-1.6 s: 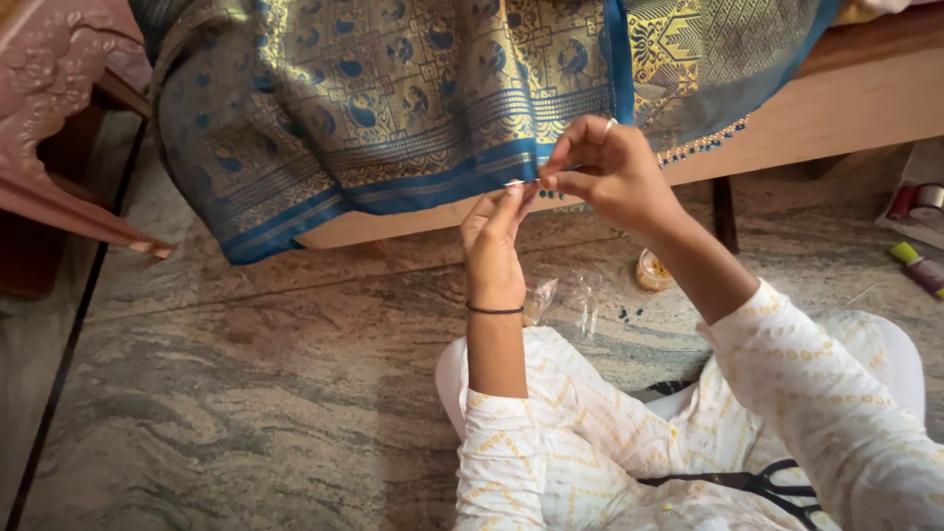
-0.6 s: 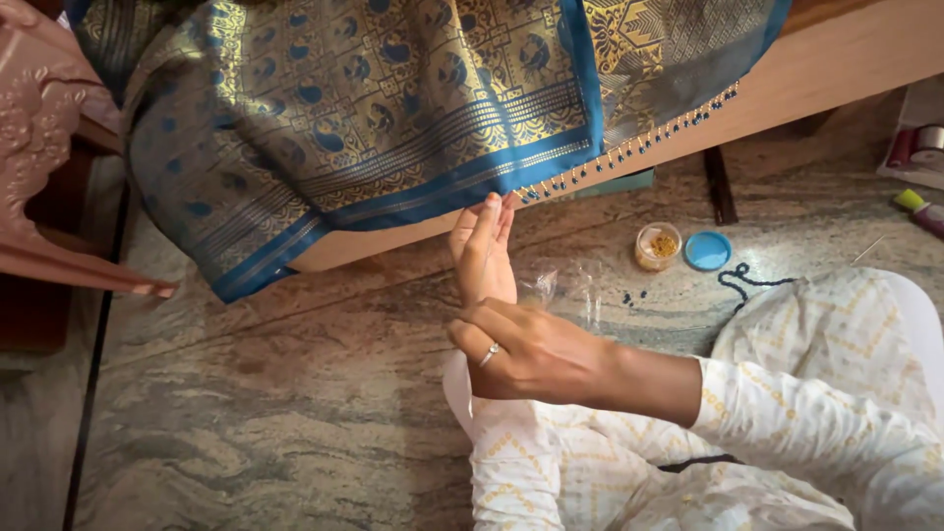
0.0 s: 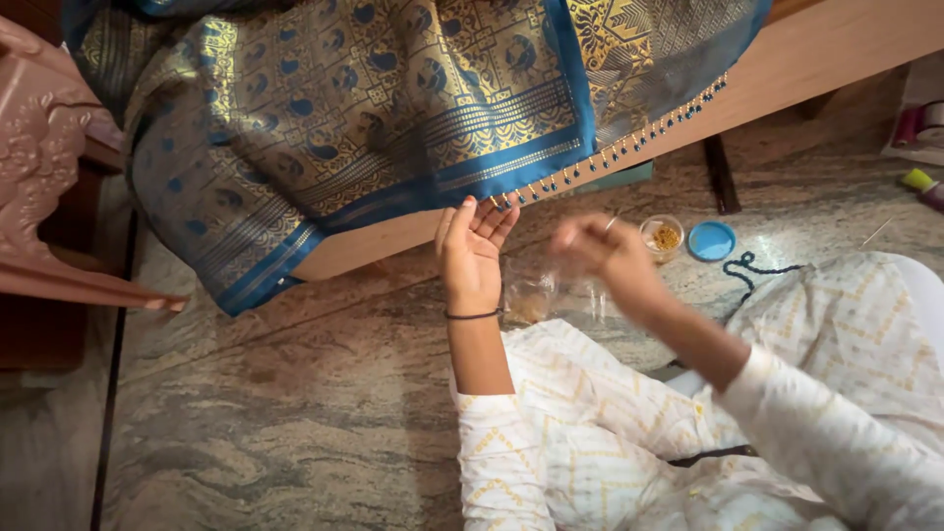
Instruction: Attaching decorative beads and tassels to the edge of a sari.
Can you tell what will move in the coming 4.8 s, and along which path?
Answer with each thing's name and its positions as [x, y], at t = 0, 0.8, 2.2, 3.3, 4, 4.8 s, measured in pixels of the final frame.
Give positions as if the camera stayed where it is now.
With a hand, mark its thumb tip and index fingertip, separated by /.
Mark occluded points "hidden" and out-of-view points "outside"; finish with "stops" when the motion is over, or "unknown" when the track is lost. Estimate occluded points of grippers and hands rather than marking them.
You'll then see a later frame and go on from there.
blue and gold sari with beaded edge: [391, 106] [405, 113] [426, 115] [424, 119] [413, 116] [447, 109]
left hand: [468, 200]/[476, 200] [510, 216]/[511, 216] [504, 187]/[533, 189] [505, 194]/[539, 191] [499, 252]/[508, 243] [470, 299]/[474, 291]
right hand: [570, 236]/[562, 235] [718, 110]/[713, 114] [784, 78]/[780, 78] [789, 63]/[801, 76] [795, 35]/[791, 44] [846, 42]/[841, 41]

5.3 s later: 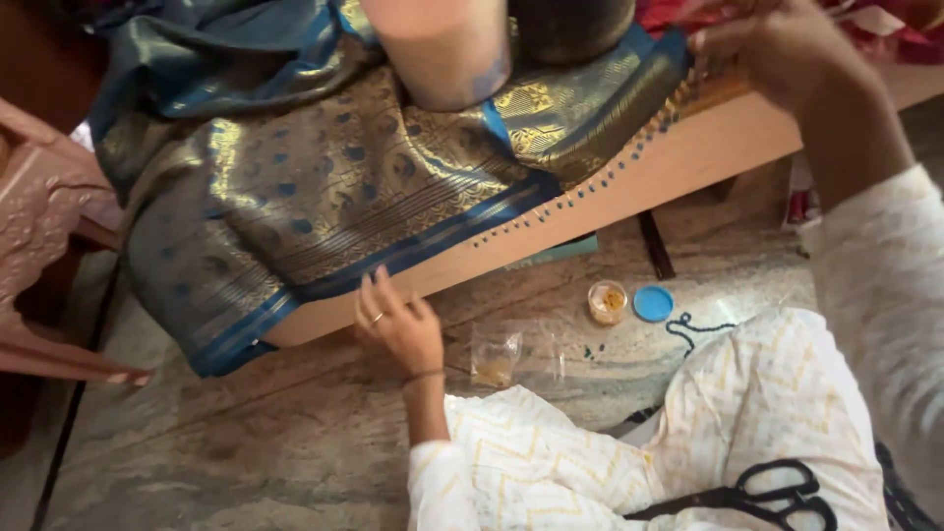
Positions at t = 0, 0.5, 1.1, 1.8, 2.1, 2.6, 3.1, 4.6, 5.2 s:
blue and gold sari with beaded edge: [369, 170] [319, 176] [344, 178] [357, 202] [358, 206] [359, 210] [355, 210] [352, 215] [347, 211]
left hand: [416, 293]/[384, 270] [383, 241]/[373, 224] [414, 266]/[408, 265] [415, 280]/[408, 289] [415, 283]/[405, 297] [416, 285]/[405, 296] [440, 353]/[430, 346] [366, 329]/[379, 324] [366, 315]/[378, 325]
right hand: [690, 50]/[681, 35] outside [666, 87]/[670, 79] [669, 154]/[683, 149] [672, 159]/[684, 152] [676, 161]/[694, 152] [709, 215]/[706, 206] [739, 348]/[740, 343] [738, 342]/[740, 339]

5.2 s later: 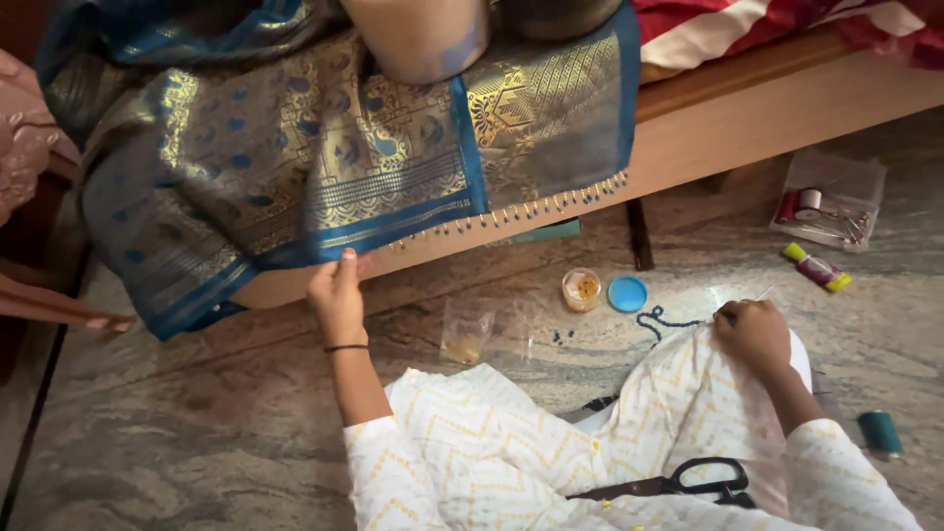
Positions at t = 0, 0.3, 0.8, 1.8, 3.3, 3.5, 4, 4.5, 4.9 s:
blue and gold sari with beaded edge: [332, 145] [334, 134] [334, 129] [335, 133] [354, 129] [350, 133] [348, 134] [340, 150] [344, 146]
left hand: [345, 253]/[356, 265] [348, 251]/[363, 255] [350, 251]/[363, 254] [525, 201]/[538, 186] [538, 200]/[552, 190] [569, 197]/[571, 186] [519, 198]/[520, 192] [358, 250]/[357, 247] [349, 249]/[352, 246]
right hand: [719, 317]/[721, 314] [707, 308]/[709, 305] [626, 152]/[622, 145] [653, 154]/[611, 153] [610, 180]/[616, 176] [611, 180]/[612, 177] [615, 185]/[617, 181] [625, 161]/[625, 152] [647, 142]/[658, 138]

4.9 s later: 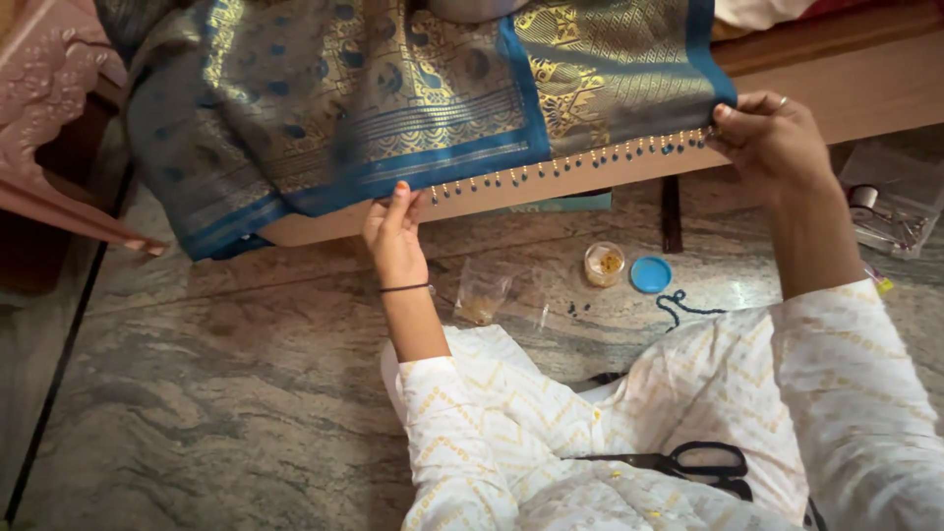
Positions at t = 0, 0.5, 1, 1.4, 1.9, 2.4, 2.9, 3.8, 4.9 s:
blue and gold sari with beaded edge: [406, 81] [412, 73] [413, 80] [412, 82] [422, 83] [433, 80] [436, 81] [436, 81] [415, 84]
left hand: [401, 186]/[403, 183] [418, 180]/[420, 180] [424, 185]/[429, 177] [428, 185]/[438, 171] [427, 170]/[467, 146] [416, 175]/[488, 151] [509, 181]/[500, 162] [499, 181]/[506, 167] [549, 173]/[545, 163]
right hand: [725, 108]/[739, 104] [734, 92]/[744, 87] [735, 97]/[746, 92] [738, 103]/[753, 97] [745, 105]/[756, 100] [768, 102]/[771, 96] [772, 111]/[778, 108] [768, 113]/[771, 111] [754, 123]/[756, 116]

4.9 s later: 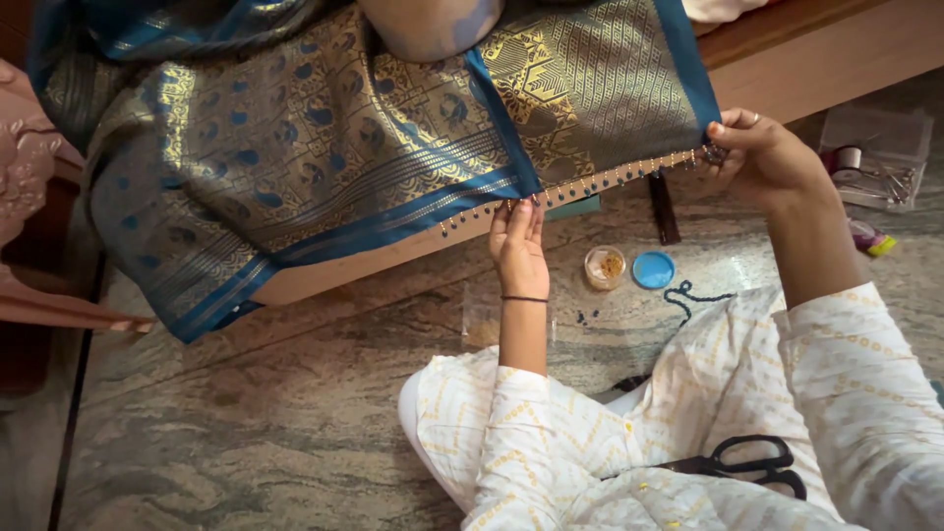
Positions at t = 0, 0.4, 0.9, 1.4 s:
blue and gold sari with beaded edge: [376, 145] [350, 153] [361, 141] [360, 131]
left hand: [524, 205]/[519, 196] [537, 198]/[542, 195] [559, 194]/[567, 187] [568, 195]/[559, 181]
right hand: [715, 126]/[715, 120] [704, 135]/[668, 149] [626, 179]/[608, 179] [628, 176]/[611, 178]

